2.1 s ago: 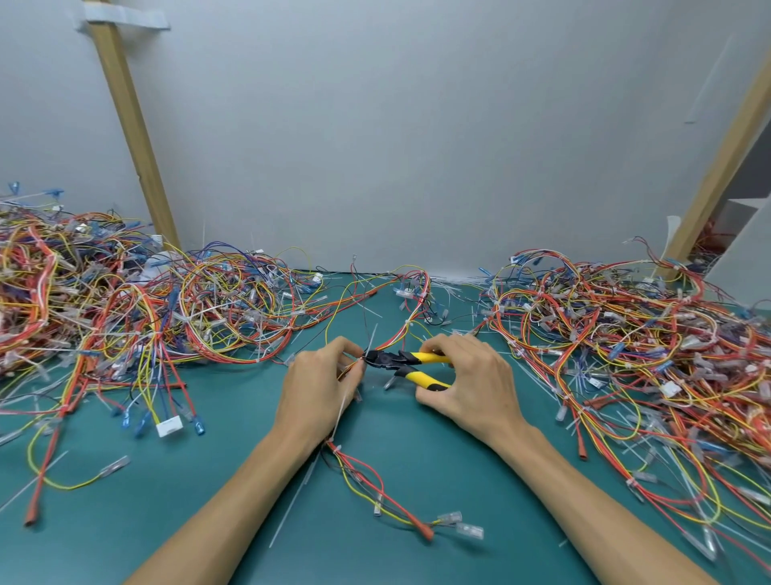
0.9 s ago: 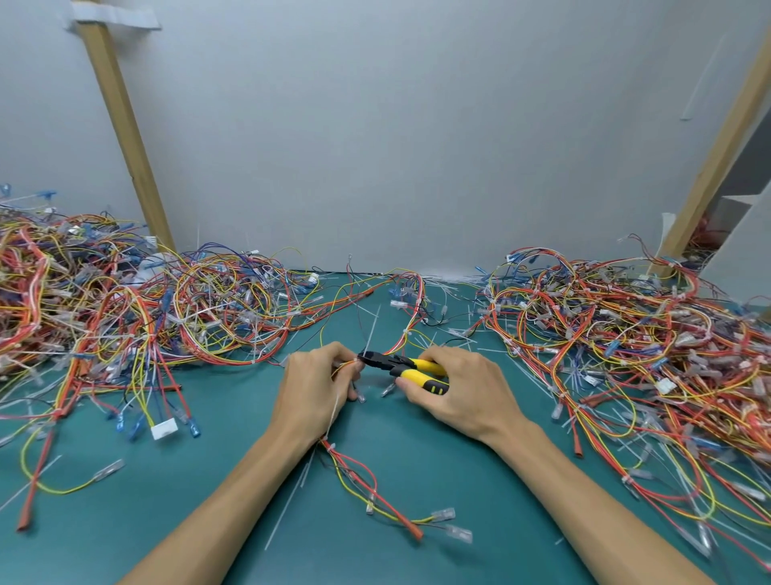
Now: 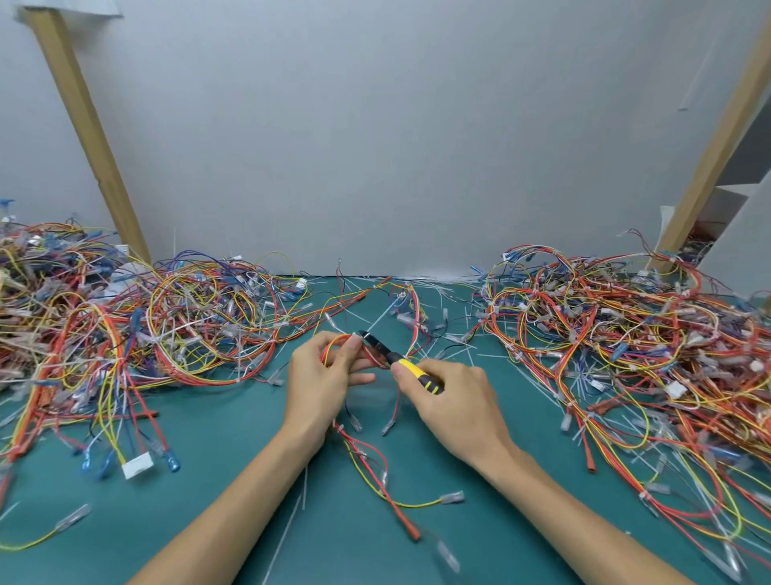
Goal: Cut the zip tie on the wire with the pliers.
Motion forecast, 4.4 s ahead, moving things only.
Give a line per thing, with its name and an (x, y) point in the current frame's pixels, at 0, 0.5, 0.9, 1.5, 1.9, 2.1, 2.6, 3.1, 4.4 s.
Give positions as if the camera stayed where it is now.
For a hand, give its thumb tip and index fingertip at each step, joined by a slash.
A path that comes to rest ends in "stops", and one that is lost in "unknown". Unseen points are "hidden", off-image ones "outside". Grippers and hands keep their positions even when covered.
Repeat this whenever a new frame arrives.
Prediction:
yellow and black cutting pliers: (404, 364) (398, 367) (401, 372) (393, 372) (393, 369) (392, 371) (395, 375) (400, 373) (422, 386)
red and yellow wire harness: (360, 341) (352, 348) (353, 354) (349, 349) (346, 350) (346, 350) (350, 352) (353, 350) (364, 363)
left hand: (355, 338)/(359, 345) (353, 347)/(363, 351) (355, 353)/(360, 358) (348, 350)/(353, 354) (345, 352)/(352, 352) (346, 353)/(353, 353) (349, 353)/(356, 355) (352, 351)/(356, 357) (364, 364)/(365, 373)
right hand: (397, 366)/(418, 392) (393, 377)/(415, 380) (399, 384)/(410, 381) (389, 383)/(403, 365) (390, 383)/(398, 362) (390, 385)/(398, 365) (390, 389)/(404, 382) (393, 383)/(412, 382) (403, 374)/(407, 406)

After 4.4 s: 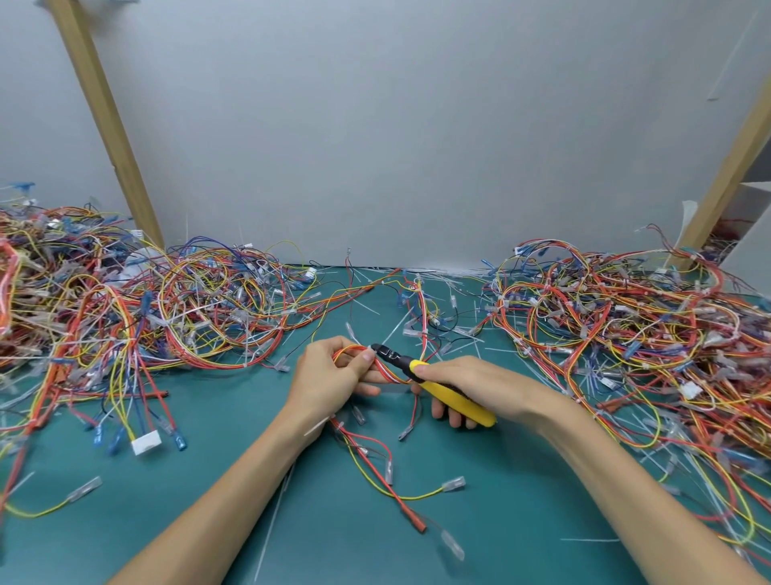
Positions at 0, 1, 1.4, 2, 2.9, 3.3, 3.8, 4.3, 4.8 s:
right hand: (408, 364)/(411, 396) (412, 355)/(423, 402) (412, 357)/(418, 401) (409, 358)/(423, 402) (409, 358)/(415, 400) (409, 359)/(410, 396) (406, 361)/(418, 395) (408, 366)/(426, 392) (409, 365)/(427, 396)

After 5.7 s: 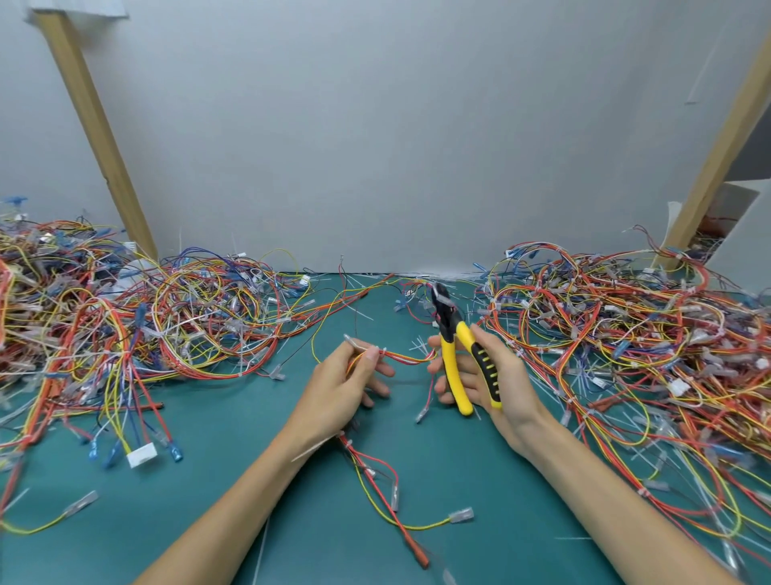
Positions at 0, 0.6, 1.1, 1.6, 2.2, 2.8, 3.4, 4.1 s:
yellow and black cutting pliers: (455, 339) (476, 336) (486, 335) (490, 341) (480, 336) (485, 329) (479, 335) (455, 363)
red and yellow wire harness: (382, 352) (390, 357) (409, 319) (406, 331) (420, 301) (419, 304) (403, 307) (413, 302)
left hand: (374, 348)/(382, 360) (370, 378)/(382, 350) (377, 341)/(375, 323) (395, 379)/(367, 405) (374, 374)/(380, 364) (368, 365)/(381, 379) (358, 360)/(377, 384) (370, 369)/(384, 370)
right hand: (468, 324)/(425, 346) (483, 319)/(443, 345) (499, 317)/(449, 336) (502, 319)/(453, 338) (486, 320)/(452, 344) (459, 340)/(458, 323) (468, 369)/(482, 367) (457, 391)/(467, 367)

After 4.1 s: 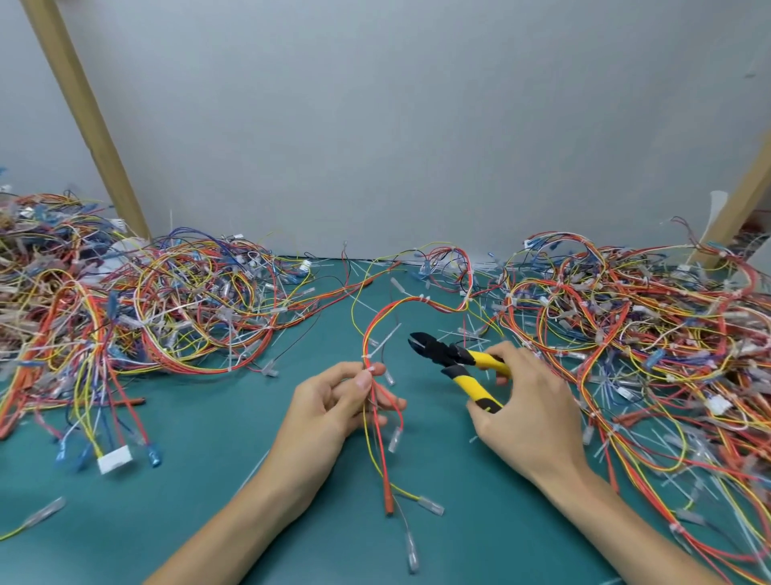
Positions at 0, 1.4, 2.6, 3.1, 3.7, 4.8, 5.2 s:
yellow and black cutting pliers: (465, 367) (438, 384) (446, 383) (443, 388) (443, 393) (444, 398) (438, 391)
red and yellow wire harness: (422, 298) (429, 308) (433, 306) (429, 313) stops
left hand: (369, 373)/(385, 372) (386, 386)/(380, 399) (388, 382)/(398, 398) (392, 389)/(395, 406) (397, 392)/(396, 405) (398, 397)/(398, 410) (394, 400)/(394, 411)
right hand: (466, 398)/(479, 372) (452, 423)/(455, 366) (468, 417)/(462, 385) (458, 422)/(446, 382) (455, 422)/(466, 409) (463, 428)/(468, 413) (462, 426)/(449, 372)

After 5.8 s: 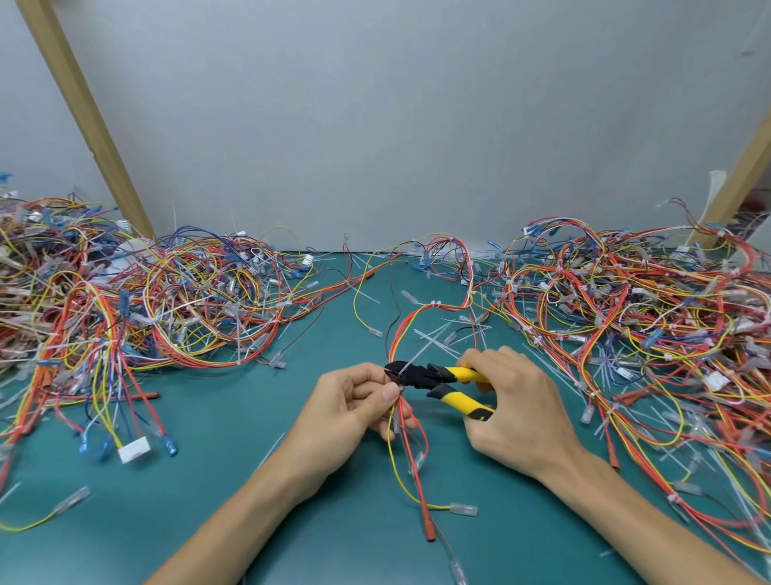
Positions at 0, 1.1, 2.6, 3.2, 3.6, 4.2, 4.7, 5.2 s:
right hand: (471, 413)/(467, 389) (467, 417)/(472, 396) (477, 415)/(472, 395) (477, 417)/(473, 398) (465, 409)/(448, 368) (468, 410)/(468, 396) (463, 411)/(461, 395) (470, 417)/(472, 403)

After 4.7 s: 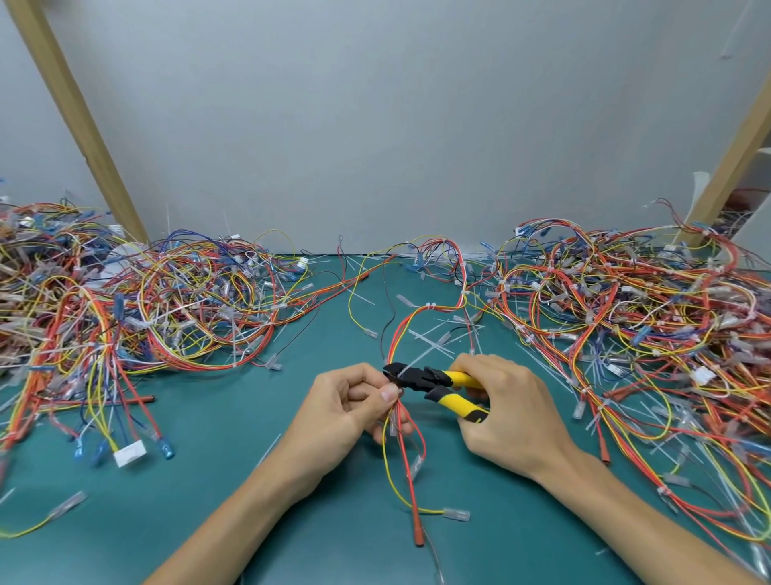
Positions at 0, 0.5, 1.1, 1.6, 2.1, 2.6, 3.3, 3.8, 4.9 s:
yellow and black cutting pliers: (441, 385) (440, 387) (440, 387) (465, 355) (514, 327) (511, 330) (537, 330) (528, 334) (472, 351)
red and yellow wire harness: (430, 305) (430, 305) (430, 305) (430, 301) (427, 310) (421, 311) (439, 351) (428, 356) (381, 330)
left hand: (397, 389)/(393, 402) (399, 387)/(395, 401) (399, 387)/(394, 401) (393, 382)/(398, 389) (392, 371)/(400, 388) (355, 367)/(385, 355) (406, 369)/(355, 431) (384, 256)/(387, 247) (357, 213)/(375, 190)
right hand: (458, 409)/(456, 394) (465, 415)/(467, 401) (469, 416)/(470, 402) (473, 387)/(469, 360) (496, 363)/(500, 331) (494, 365)/(499, 331) (507, 362)/(506, 329) (503, 371)/(504, 333) (460, 378)/(472, 344)

